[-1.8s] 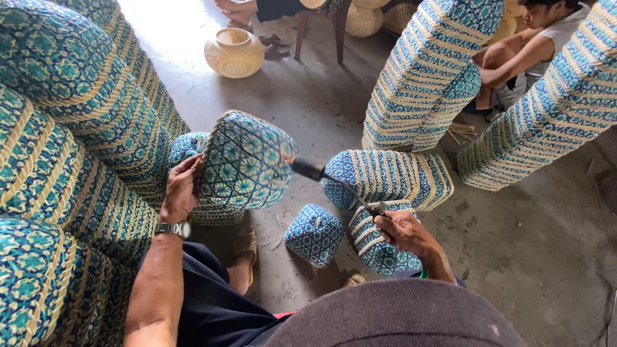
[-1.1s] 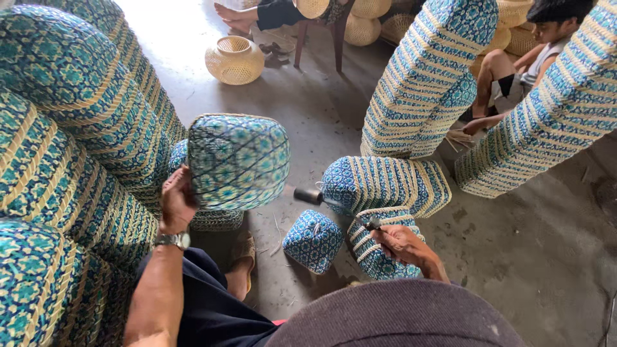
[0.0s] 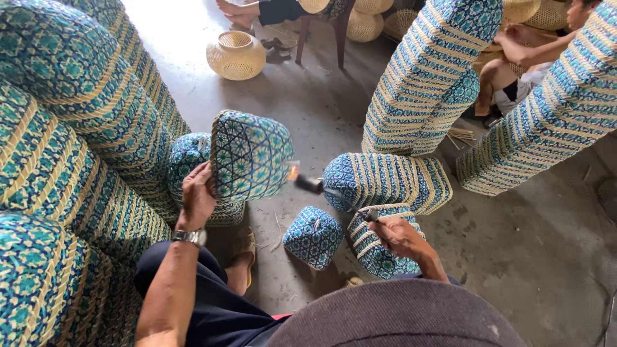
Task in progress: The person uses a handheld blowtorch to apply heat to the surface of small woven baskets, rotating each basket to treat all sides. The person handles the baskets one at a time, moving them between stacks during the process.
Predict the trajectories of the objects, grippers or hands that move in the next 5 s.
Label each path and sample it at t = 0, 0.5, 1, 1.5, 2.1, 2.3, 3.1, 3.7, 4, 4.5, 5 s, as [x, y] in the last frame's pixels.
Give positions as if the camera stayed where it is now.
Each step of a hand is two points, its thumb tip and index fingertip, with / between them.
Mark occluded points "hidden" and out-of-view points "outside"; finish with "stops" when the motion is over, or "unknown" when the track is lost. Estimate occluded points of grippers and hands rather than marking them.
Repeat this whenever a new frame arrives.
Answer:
handheld blowtorch: [344, 200] [345, 179] [349, 178] [356, 169] [342, 159] [319, 160] [366, 168] [367, 171] [346, 176] [309, 221] [299, 215]
teal patterned woven basket: [251, 156] [240, 142] [245, 133] [258, 152] [274, 163] [287, 169] [298, 182] [318, 231] [315, 245] [296, 203] [278, 187]
left hand: [209, 166]/[216, 159] [243, 181]/[247, 172] [242, 193]/[250, 179] [246, 212]/[255, 199] [258, 220]/[266, 210] [271, 223]/[277, 215] [300, 237]/[309, 220] [279, 214]/[266, 194] [282, 221]/[281, 205] [258, 223]/[264, 216] [251, 216]/[250, 208]
right hand: [371, 222]/[381, 240] [370, 211]/[371, 217] [370, 209]/[384, 219] [374, 192]/[380, 199] [356, 179]/[366, 189] [341, 185]/[348, 191] [344, 203]/[352, 213] [358, 203]/[365, 208] [346, 208]/[355, 212] [331, 241]/[331, 241] [322, 238]/[321, 239]

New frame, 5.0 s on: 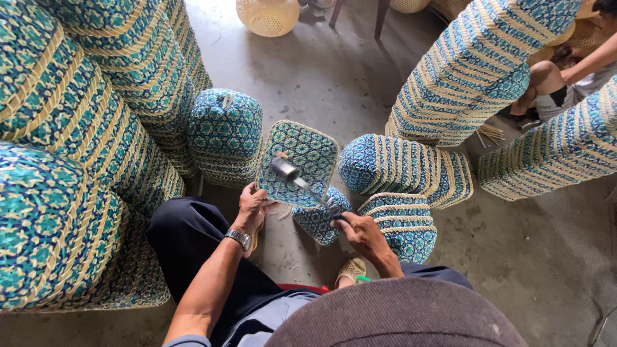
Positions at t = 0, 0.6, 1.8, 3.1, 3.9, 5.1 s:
handheld blowtorch: [318, 196] [321, 181] [326, 182] [366, 178] [362, 189] [374, 177]
teal patterned woven basket: [297, 164] [298, 168] [284, 149] [282, 151] [278, 141] [300, 157]
left hand: [266, 190]/[265, 181] [267, 194]/[269, 184] [264, 191]/[258, 173] [257, 186]/[254, 174] [258, 175]/[263, 167] [266, 176]/[271, 175]
right hand: [340, 223]/[337, 223] [340, 205]/[338, 203] [340, 210]/[344, 212] [380, 205]/[381, 205] [380, 224]/[381, 218] [386, 203]/[384, 201]

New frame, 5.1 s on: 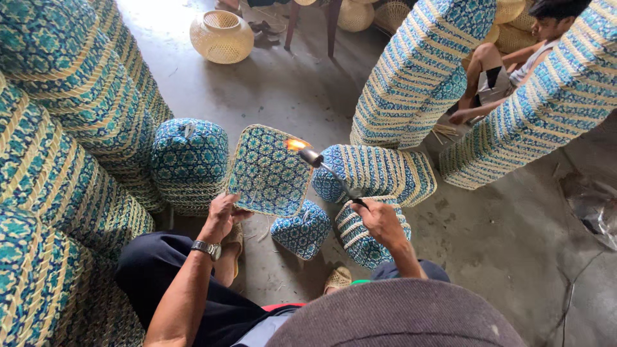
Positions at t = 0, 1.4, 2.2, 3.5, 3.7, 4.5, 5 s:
handheld blowtorch: [339, 181] [349, 190] [354, 147] [342, 181] [347, 182] [350, 158] [324, 156]
teal patterned woven basket: [270, 172] [264, 180] [304, 182] [253, 180] [244, 170] [190, 123] [182, 130]
left hand: [238, 194]/[244, 192] [232, 200]/[234, 183] [271, 216]/[274, 206] [214, 187]/[218, 181] [193, 178]/[199, 177] [173, 158]/[179, 157] [186, 162]/[181, 164]
right hand: [353, 204]/[353, 202] [372, 214]/[372, 221] [342, 187]/[349, 196] [369, 209]/[373, 224] [372, 205]/[377, 221] [363, 190]/[361, 205] [340, 185]/[341, 201]

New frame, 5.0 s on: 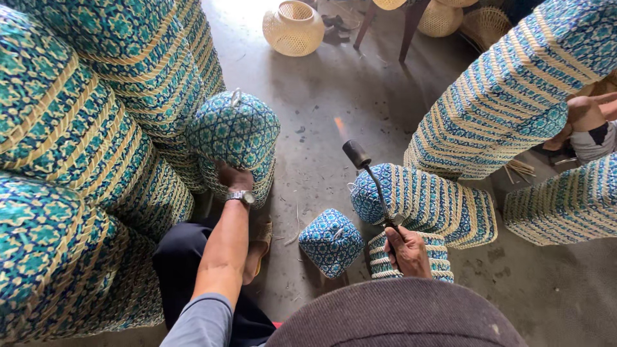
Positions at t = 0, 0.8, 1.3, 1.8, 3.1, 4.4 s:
handheld blowtorch: [379, 191] [379, 191] [376, 188] [399, 188] [399, 193] [418, 224]
blue patterned woven basket: [331, 243] [331, 243] [331, 243] [331, 243] [320, 221] [279, 171]
left hand: [230, 158]/[225, 158] [237, 112]/[231, 111] [254, 126]/[226, 107] [314, 215]/[316, 200] [297, 197]/[294, 199] [257, 132]/[261, 134]
right hand: [391, 229]/[388, 246] [389, 229]/[387, 242] [387, 228]/[388, 244] [397, 223]/[396, 230] [401, 225]/[398, 227] [448, 269]/[446, 281]

